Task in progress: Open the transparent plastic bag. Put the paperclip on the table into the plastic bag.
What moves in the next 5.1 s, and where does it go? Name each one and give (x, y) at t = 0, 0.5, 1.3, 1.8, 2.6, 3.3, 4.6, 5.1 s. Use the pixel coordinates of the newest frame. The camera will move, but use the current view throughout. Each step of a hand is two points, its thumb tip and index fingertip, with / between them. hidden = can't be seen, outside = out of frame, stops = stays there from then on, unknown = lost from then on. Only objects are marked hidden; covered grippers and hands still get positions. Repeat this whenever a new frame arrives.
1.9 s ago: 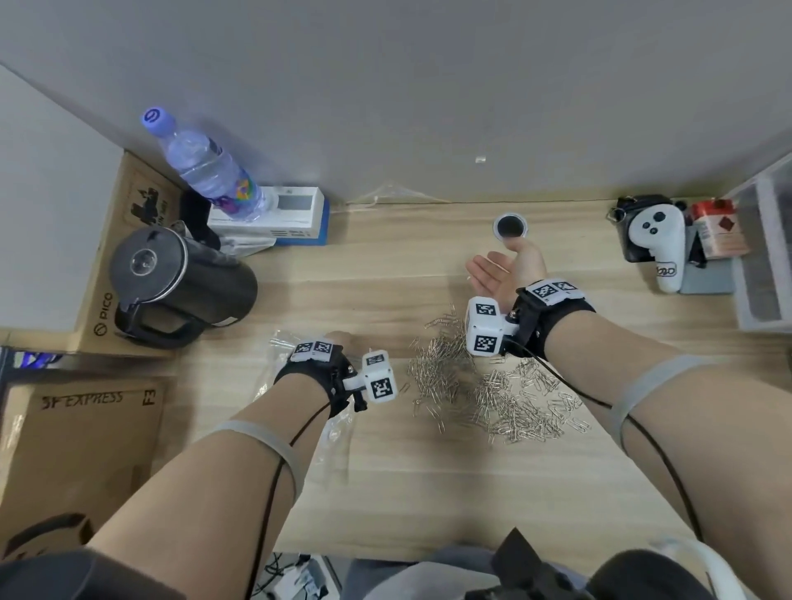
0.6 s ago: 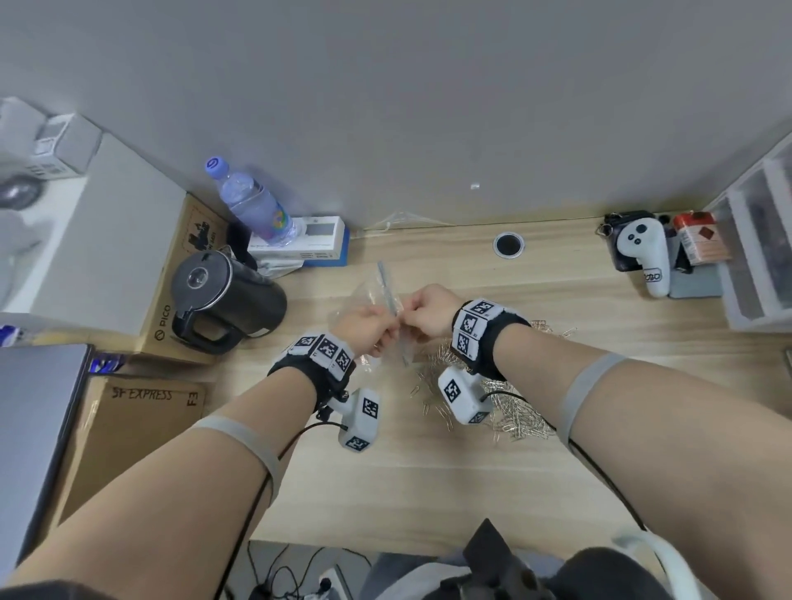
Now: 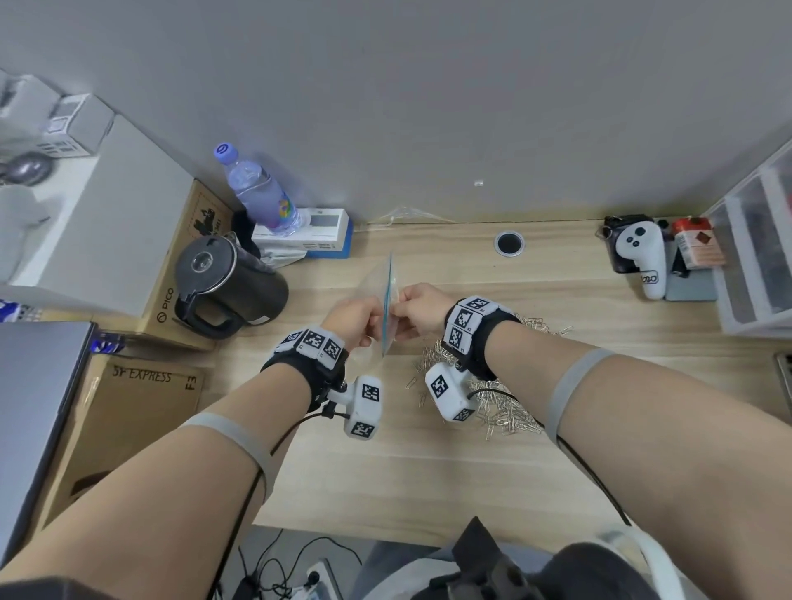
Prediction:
transparent zip plastic bag: (385, 307) (380, 306) (383, 311) (375, 313) (391, 318) (395, 326) (381, 366) (380, 371)
pile of silver paperclips: (493, 393) (493, 393) (493, 393) (493, 393) (493, 393) (493, 393) (470, 364) (456, 365)
left hand: (374, 318)/(373, 324) (390, 299)/(386, 321) (350, 306)/(344, 314) (334, 288)/(350, 283) (395, 357)/(381, 265) (386, 360)/(388, 284) (370, 395)/(380, 326) (372, 398)/(379, 333)
right hand: (393, 310)/(392, 315) (378, 320)/(384, 318) (420, 311)/(422, 304) (425, 290)/(420, 294) (413, 315)/(408, 306) (434, 315)/(432, 314) (461, 411)/(460, 327) (429, 399)/(432, 337)

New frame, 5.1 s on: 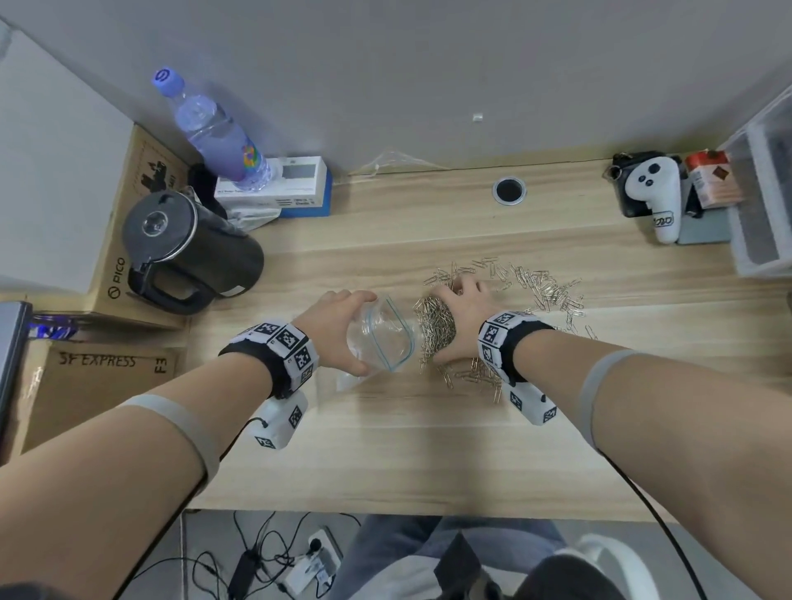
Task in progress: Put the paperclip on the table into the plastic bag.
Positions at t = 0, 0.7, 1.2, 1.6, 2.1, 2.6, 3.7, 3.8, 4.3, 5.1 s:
transparent zip plastic bag: (376, 338) (381, 332) (390, 329) (387, 341) (389, 338) (385, 347) (405, 332) (408, 333) (410, 342) (409, 357)
pile of silver paperclips: (455, 327) (467, 319) (484, 301) (500, 298) (485, 335) (490, 334) (506, 342) (508, 341) (489, 330) (491, 335)
left hand: (369, 369)/(372, 296) (374, 365)/(374, 290) (387, 364)/(382, 287) (377, 367)/(382, 306) (373, 368)/(381, 306) (370, 375)/(379, 313) (397, 360)/(403, 306) (399, 361)/(407, 308) (398, 371)/(408, 317) (400, 386)/(410, 328)
right hand: (433, 365)/(431, 298) (462, 328)/(450, 319) (401, 327)/(403, 311) (403, 343)/(382, 329) (500, 297)/(519, 286) (513, 308)/(525, 289) (533, 313)/(539, 292) (563, 312)/(576, 292) (503, 344)/(508, 321) (505, 353)/(526, 331)

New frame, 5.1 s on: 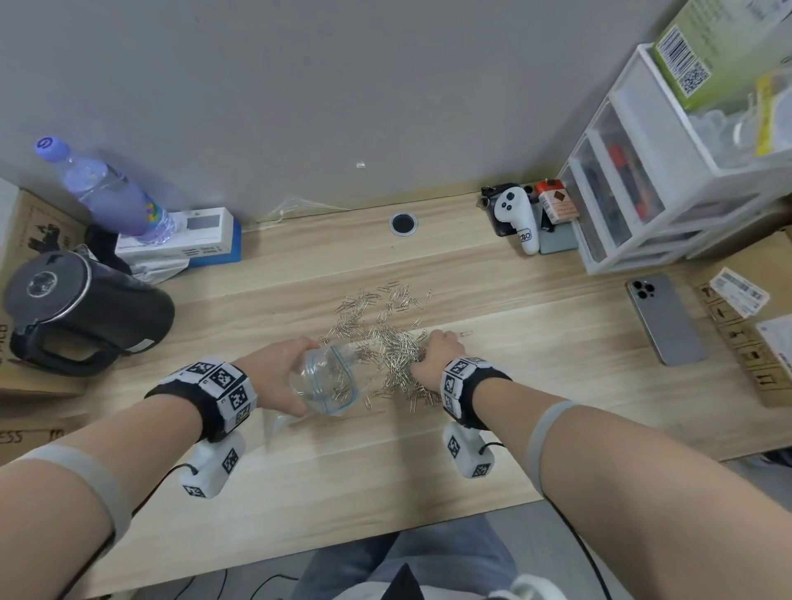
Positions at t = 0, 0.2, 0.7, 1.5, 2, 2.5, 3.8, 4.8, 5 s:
transparent zip plastic bag: (321, 381) (317, 384) (313, 391) (310, 396) (304, 407) (304, 410) (309, 410) (302, 415) (297, 414)
pile of silver paperclips: (394, 349) (395, 353) (400, 356) (397, 355) (390, 355) (379, 353) (366, 354) (358, 340) (370, 354)
left hand: (310, 408)/(322, 354) (306, 410)/(317, 356) (303, 422)/(311, 369) (287, 429)/(301, 380) (284, 440)/(294, 389) (284, 444)/(296, 388) (312, 445)/(307, 379) (292, 444)/(300, 385) (288, 443)/(296, 382)
right hand: (414, 366)/(432, 343) (435, 351)/(450, 330) (447, 344)/(443, 342) (436, 372)/(440, 353) (434, 389)/(426, 350) (407, 421)/(405, 340) (401, 364)/(392, 360) (356, 379)/(345, 367) (407, 358)/(422, 365)

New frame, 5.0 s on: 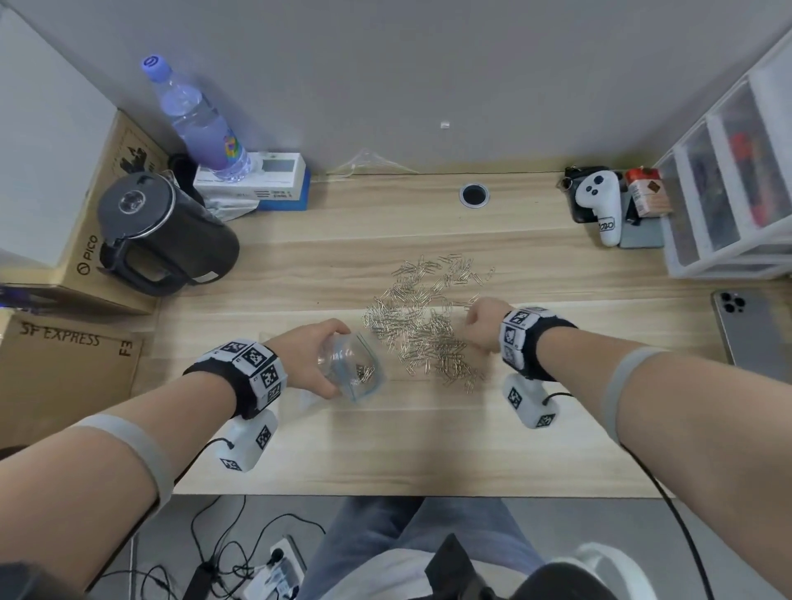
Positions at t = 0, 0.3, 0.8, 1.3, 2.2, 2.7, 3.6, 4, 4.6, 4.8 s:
transparent zip plastic bag: (348, 366) (351, 367) (350, 365) (348, 364) (344, 355) (348, 353) (356, 345) (354, 348) stops
pile of silver paperclips: (423, 322) (423, 320) (417, 313) (406, 310) (401, 307) (396, 310) (418, 275) (417, 280) (408, 318) (403, 315)
left hand: (337, 391)/(348, 335) (339, 392)/(353, 333) (337, 388)/(351, 331) (338, 386)/(349, 330) (338, 374)/(344, 322) (345, 380)/(350, 317) (353, 371)/(365, 315) (336, 371)/(357, 316) (333, 368)/(345, 319) (337, 364)/(351, 318)
right hand: (461, 331)/(474, 341) (465, 370)/(461, 383) (435, 350)/(429, 356) (429, 327)/(423, 323) (396, 337)/(416, 291) (398, 332)/(396, 313) (367, 341)/(363, 334) (377, 311)/(366, 313) (427, 284)/(442, 274) (413, 307)/(421, 303)

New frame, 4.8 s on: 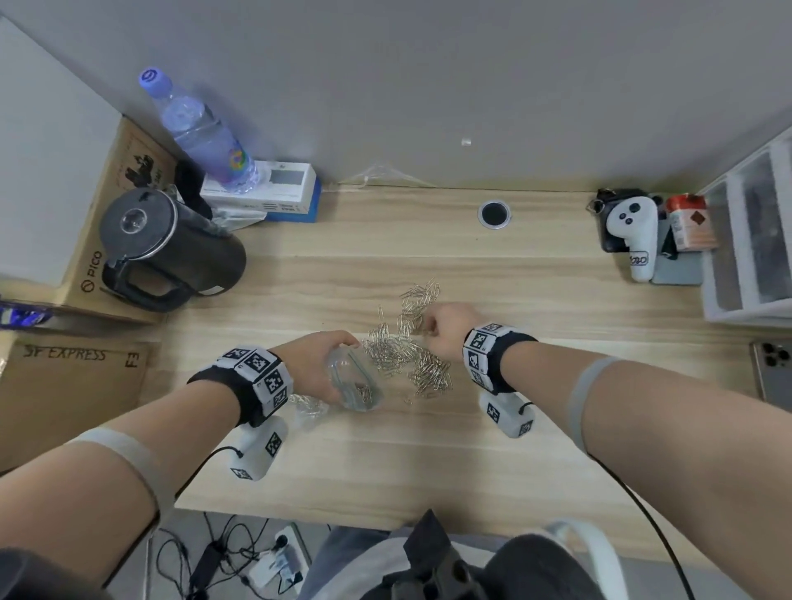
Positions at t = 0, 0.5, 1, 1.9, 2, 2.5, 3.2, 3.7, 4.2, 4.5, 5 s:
transparent zip plastic bag: (351, 379) (353, 385) (355, 398) (343, 408) (343, 406) (341, 402) (343, 396) (345, 397) (357, 394) (363, 394) (356, 390)
pile of silver paperclips: (410, 344) (416, 347) (413, 350) (407, 348) (407, 348) (396, 350) (389, 344) (387, 345) (396, 334) (397, 330) (405, 317)
left hand: (337, 397)/(355, 345) (341, 402)/(357, 349) (340, 417)/(362, 362) (333, 432)/(351, 371) (331, 427)/(347, 370) (330, 422)/(346, 366) (335, 416)/(351, 358) (345, 421)/(353, 370) (353, 420)/(360, 365) (355, 421)/(365, 357) (348, 419)/(363, 361)
right hand: (420, 337)/(429, 331) (482, 326)/(491, 308) (478, 360)/(470, 337) (435, 390)/(436, 331) (438, 404)/(434, 330) (404, 391)/(408, 327) (393, 372)/(390, 330) (405, 354)/(402, 346) (413, 346)/(410, 338) (368, 385)/(367, 375) (379, 359)/(365, 357)

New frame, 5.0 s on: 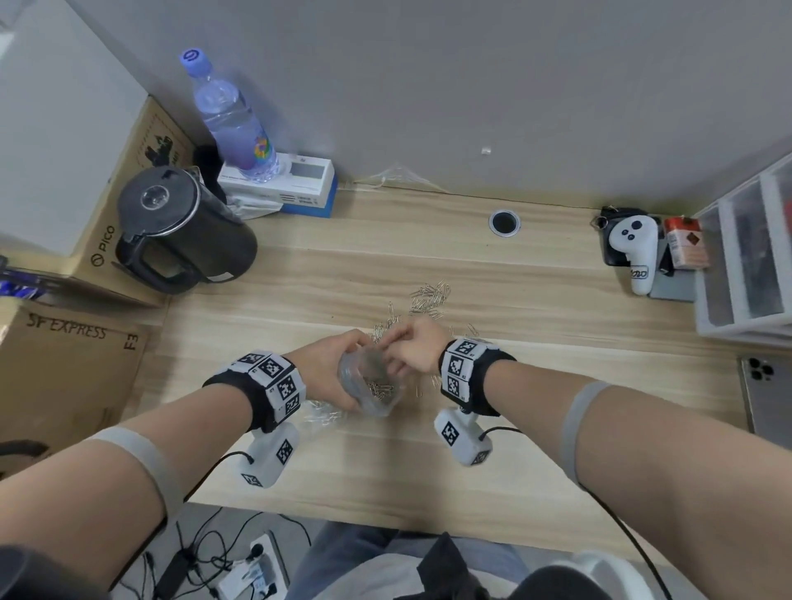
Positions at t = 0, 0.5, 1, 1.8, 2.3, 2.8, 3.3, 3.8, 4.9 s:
transparent zip plastic bag: (369, 381) (349, 388) (351, 384) (351, 383) (353, 383) (354, 388) (357, 389) stops
pile of silver paperclips: (421, 312) (403, 336) (391, 346) (426, 370) (426, 368) (425, 376) (433, 360) (427, 359) (414, 364)
left hand: (360, 409)/(375, 354) (340, 409)/(353, 357) (342, 403)/(352, 357) (344, 399)/(354, 357) (346, 402)/(356, 359) (352, 406)/(360, 362) (350, 410)/(361, 364) (349, 407)/(363, 363) (357, 409)/(367, 365)
right hand: (392, 352)/(379, 349) (420, 313)/(425, 283) (383, 335)/(377, 304) (413, 339)/(408, 337) (419, 352)/(414, 338) (418, 358)/(420, 350) (438, 360)/(438, 318) (429, 397)/(424, 330) (424, 365)/(415, 348)

